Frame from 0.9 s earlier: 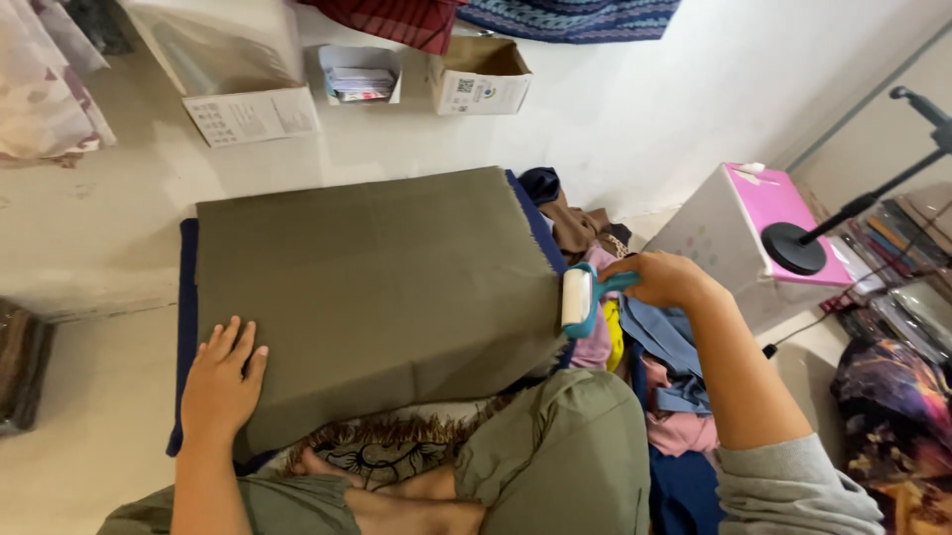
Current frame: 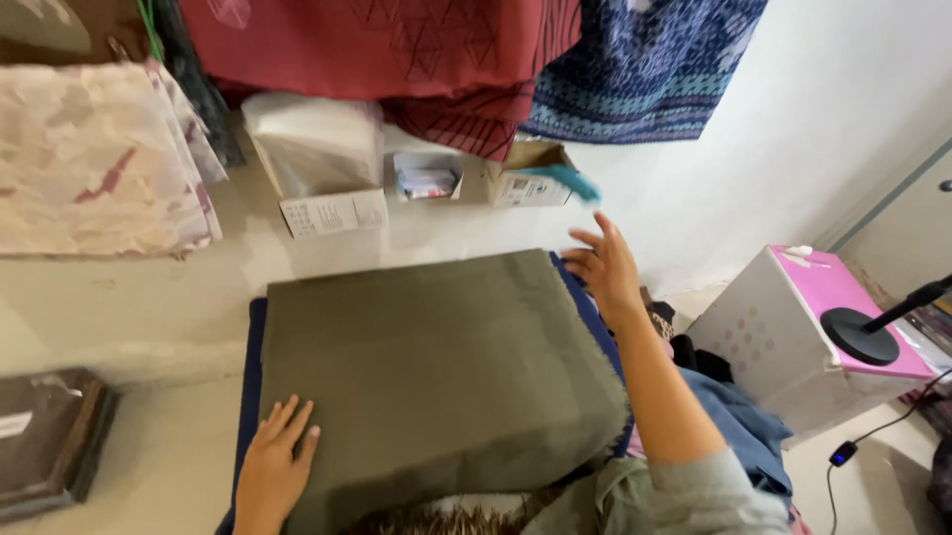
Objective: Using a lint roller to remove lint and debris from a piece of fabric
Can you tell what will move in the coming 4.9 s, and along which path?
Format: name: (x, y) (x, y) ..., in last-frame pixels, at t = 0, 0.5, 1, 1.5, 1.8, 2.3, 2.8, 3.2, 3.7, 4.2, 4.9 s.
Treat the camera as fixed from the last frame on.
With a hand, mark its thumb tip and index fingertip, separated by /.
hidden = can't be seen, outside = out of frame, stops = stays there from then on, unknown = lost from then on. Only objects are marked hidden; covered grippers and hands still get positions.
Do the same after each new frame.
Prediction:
teal lint roller: (558, 177) (558, 177) (558, 177) (558, 177) (558, 177) (558, 177) (558, 177) (558, 177) (558, 177) (533, 157) (326, 424)
olive green fringed fabric: (439, 379) (439, 376) (443, 386) (455, 418) (447, 337) (429, 304) (435, 345) stops
left hand: (315, 432)/(311, 403) (255, 467)/(255, 489) (295, 510)/(265, 524) (244, 506)/outside (241, 343)/(235, 354) (242, 326)/(235, 334) (272, 401)/(253, 413) (414, 387)/(402, 357) (329, 410)/(309, 377) (322, 411)/(305, 381) (231, 421)/(268, 384)
right hand: (608, 226)/(597, 213) (629, 394)/(633, 399) (598, 431)/(593, 417) (630, 419)/(621, 408) (600, 295)/(604, 303) (590, 271)/(596, 259) (579, 334)/(592, 305) (443, 386)/(433, 352) (575, 321)/(576, 301) (569, 173)/(570, 149) (378, 413)/(349, 412)

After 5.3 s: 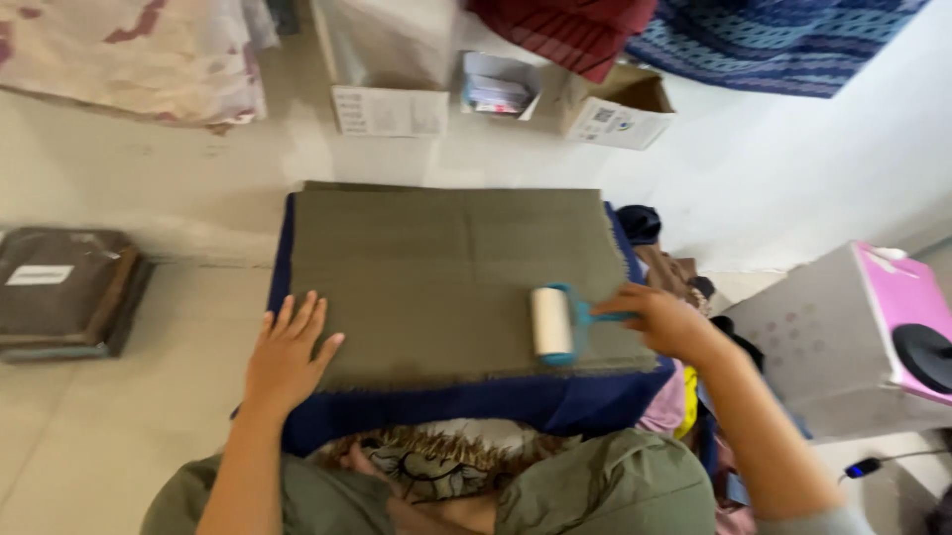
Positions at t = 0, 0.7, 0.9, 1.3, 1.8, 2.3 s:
teal lint roller: (568, 321) (392, 363) (471, 348) (659, 356) (619, 323) (605, 282)
right hand: (626, 326)/(591, 312) (436, 364)/(412, 349) (514, 353)/(493, 335) (716, 369)/(683, 350) (636, 365)/(637, 334) (617, 320)/(620, 291)

